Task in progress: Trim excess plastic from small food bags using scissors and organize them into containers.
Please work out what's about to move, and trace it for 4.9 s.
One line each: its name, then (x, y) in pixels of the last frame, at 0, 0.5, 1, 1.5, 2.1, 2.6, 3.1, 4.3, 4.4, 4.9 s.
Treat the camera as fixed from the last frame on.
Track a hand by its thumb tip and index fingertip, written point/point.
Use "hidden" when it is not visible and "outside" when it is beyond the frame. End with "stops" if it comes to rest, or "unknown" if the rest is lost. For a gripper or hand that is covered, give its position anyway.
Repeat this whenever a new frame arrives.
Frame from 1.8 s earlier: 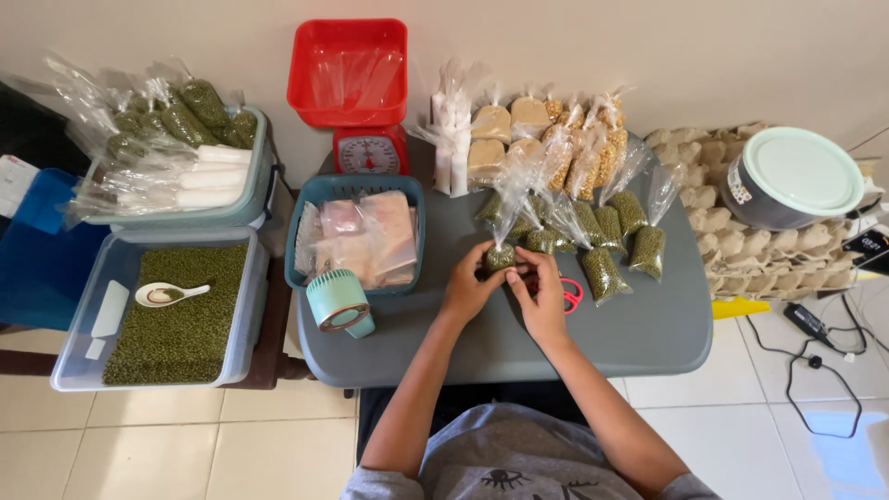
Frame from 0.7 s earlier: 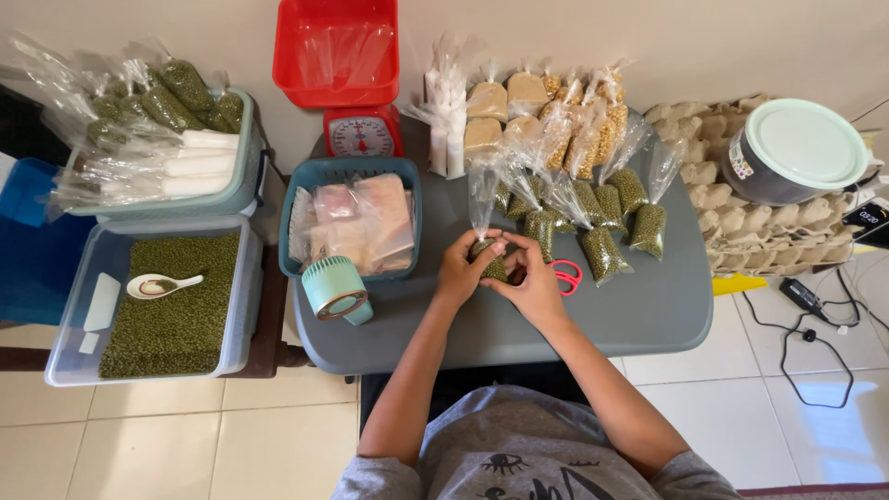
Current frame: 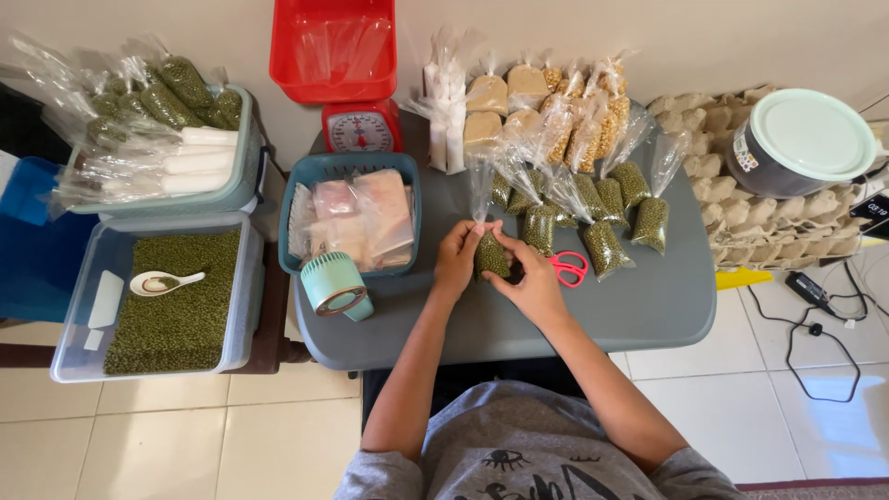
small bag of green mung beans: (492, 256) (496, 255) hidden hidden (493, 234) hidden hidden (487, 255) stops
left hand: (482, 226)/(491, 230) (493, 232)/(486, 213) (512, 243)/(497, 206) (512, 256)/(499, 215) (504, 247)/(487, 221) (497, 225)/(501, 202) (504, 237)/(490, 204) (492, 235)/(496, 225) (495, 241)/(499, 224) (494, 234)/(504, 223)
right hand: (482, 277)/(493, 238) (488, 266)/(502, 233) (519, 249)/(516, 230) (525, 247)/(520, 234) (529, 245)/(524, 235) (530, 247)/(525, 235) (530, 246)/(526, 235) (504, 221)/(505, 203) (479, 222)/(490, 199) (490, 162)/(478, 178)

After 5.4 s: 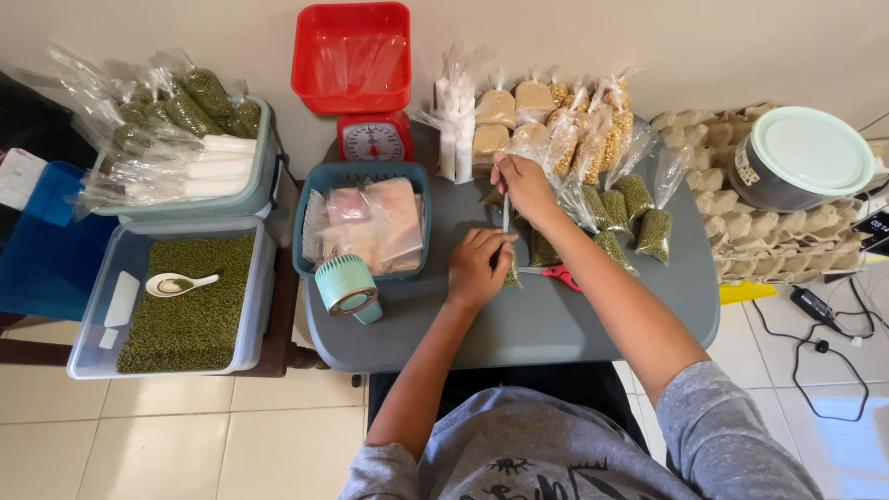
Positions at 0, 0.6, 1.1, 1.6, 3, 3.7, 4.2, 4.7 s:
red-handled scissors: (557, 274) (557, 274) (557, 274) (568, 280) (531, 228) (543, 223) (567, 200) (575, 202)
clear plastic offcut: hidden hidden hidden hidden hidden (468, 193) (490, 167) (451, 43)
left hand: (506, 245)/(516, 240) (502, 241)/(514, 239) (495, 241)/(507, 228) (496, 242)/(501, 216) (484, 238)/(501, 203) (469, 218)/(474, 196) (488, 191)/(495, 181) (454, 87)/(458, 64)
right hand: (497, 153)/(489, 182) (489, 155)/(480, 179) (567, 263)/(568, 257) (587, 290)/(590, 283) (541, 237)/(542, 228) (561, 232)/(553, 224) (580, 212)/(581, 207) (550, 243)/(551, 235)

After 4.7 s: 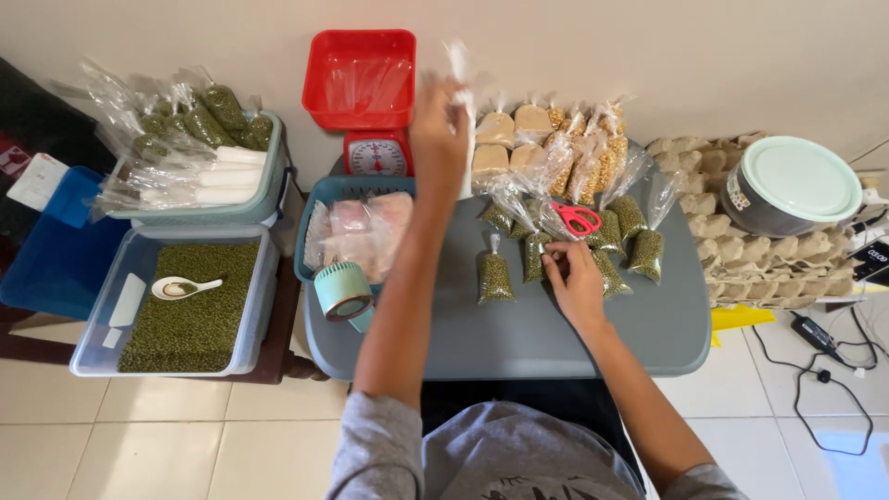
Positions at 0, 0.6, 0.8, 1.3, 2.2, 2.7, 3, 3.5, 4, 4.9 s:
small bag of green mung beans: (493, 276) (493, 276) (493, 276) hidden hidden (496, 254) (492, 264) hidden hidden (492, 257)
clear plastic offcut: (457, 67) (383, 80) (364, 84) stops
left hand: (459, 106)/(463, 85) (406, 70)/(390, 56) (483, 69)/(450, 30) (530, 292)/(508, 250) (508, 279)/(510, 234) (500, 248)/(487, 233) (479, 238)/(479, 216) (493, 247)/(478, 220) (512, 259)/(502, 229) (506, 265)/(483, 239)
right hand: (548, 257)/(549, 249) (544, 259)/(546, 252) (545, 261)/(548, 253) (541, 262)/(547, 251) (540, 262)/(547, 253) (534, 270)/(547, 253) stops

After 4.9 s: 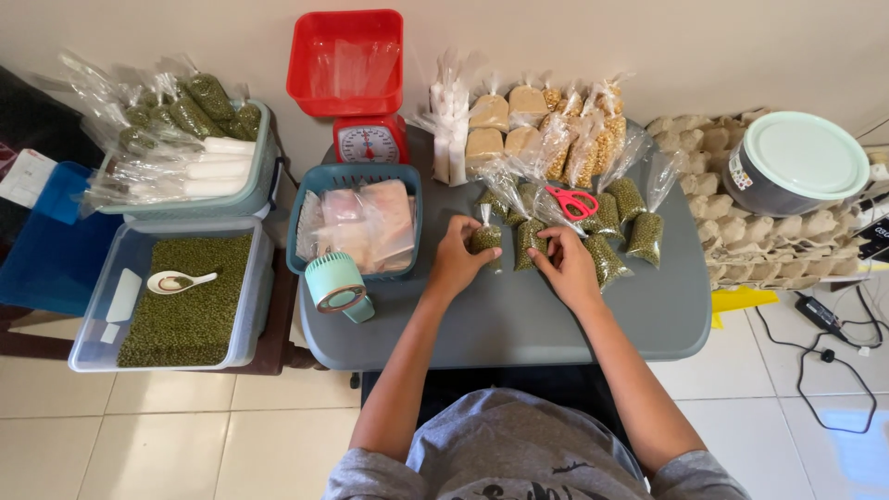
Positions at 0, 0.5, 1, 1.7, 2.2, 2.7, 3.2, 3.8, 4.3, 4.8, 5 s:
small bag of green mung beans: (486, 243) (483, 236) (479, 233) (498, 234) (377, 120) (192, 74) (202, 91) (217, 106) (215, 111) (235, 113) (243, 114)
left hand: (501, 251)/(477, 225) (502, 234)/(494, 215) (493, 222)/(491, 210) (510, 252)/(496, 218) (401, 137)/(386, 120) (215, 75)/(177, 73) (220, 109)/(198, 89) (239, 117)/(224, 98) (245, 119)/(209, 97) (226, 69)/(209, 34) (343, 157)/(324, 99)

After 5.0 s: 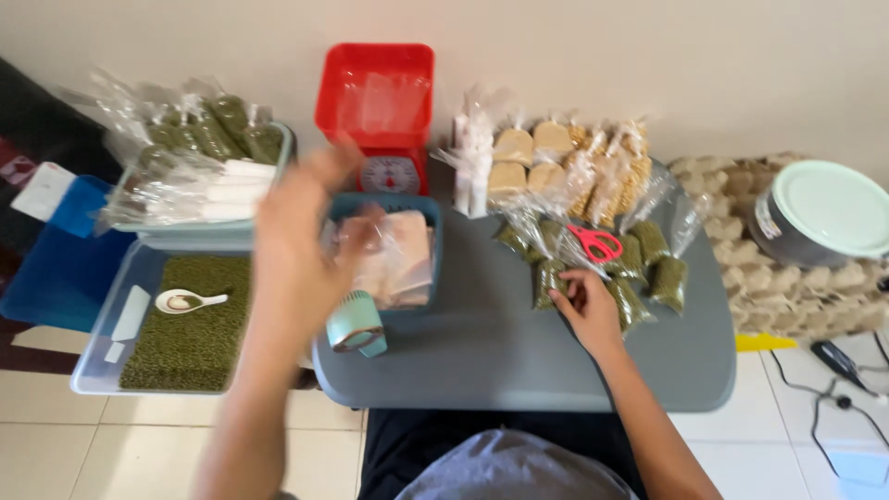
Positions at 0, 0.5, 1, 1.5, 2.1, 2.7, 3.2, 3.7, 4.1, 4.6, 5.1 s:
small bag of green mung beans: (549, 283) (551, 281) (532, 288) (534, 298) (529, 310) (529, 296) (535, 295) (540, 294) (545, 293) (531, 288) (528, 290)
left hand: (370, 211)/(356, 154) (544, 293)/(532, 269) (545, 286)/(528, 261) (552, 298)/(539, 276) (524, 277)/(531, 290) (534, 277)/(538, 268) (556, 309)/(542, 263) (556, 312)/(539, 264) (555, 313)/(545, 270) (530, 284)/(519, 261) (545, 290)/(542, 252)
right hand: (553, 292)/(564, 278) (561, 282)/(568, 269) (556, 290)/(554, 273) (530, 265)/(535, 259) (526, 253)/(529, 264) (549, 254)/(546, 261) (561, 270)/(551, 268) (556, 270)/(549, 271) stops

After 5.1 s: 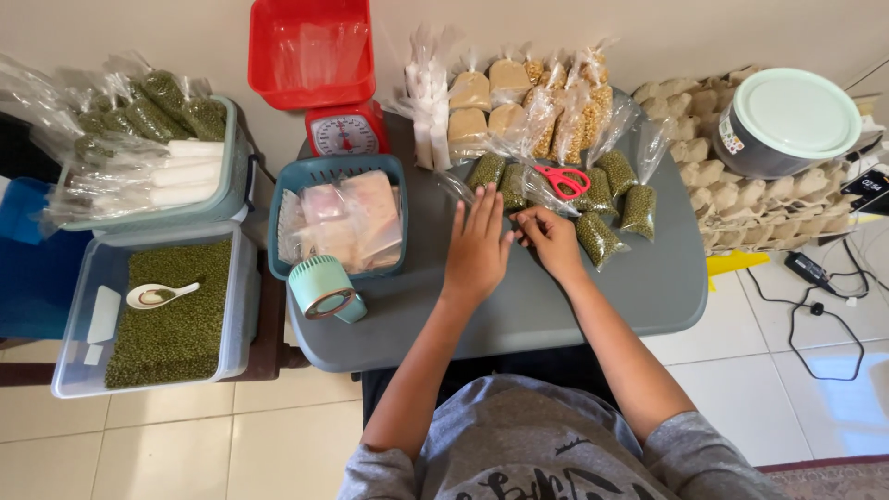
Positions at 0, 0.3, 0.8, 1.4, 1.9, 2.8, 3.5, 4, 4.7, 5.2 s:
left hand: (509, 233)/(501, 194) (506, 238)/(484, 204) (514, 246)/(475, 201) (516, 250)/(493, 210) (516, 251)/(490, 210) (511, 251)/(494, 217) (507, 251)/(496, 216) (505, 252)/(496, 217) (491, 239)/(477, 210) (502, 244)/(482, 204)
right hand: (521, 216)/(515, 219) (520, 216)/(513, 218) (520, 216)/(513, 218) (521, 217)/(513, 218) (521, 216)/(513, 218) (516, 220)/(511, 200) (513, 239)/(494, 208) (519, 229)/(508, 220) (505, 232)/(498, 229) (515, 229)/(501, 221)

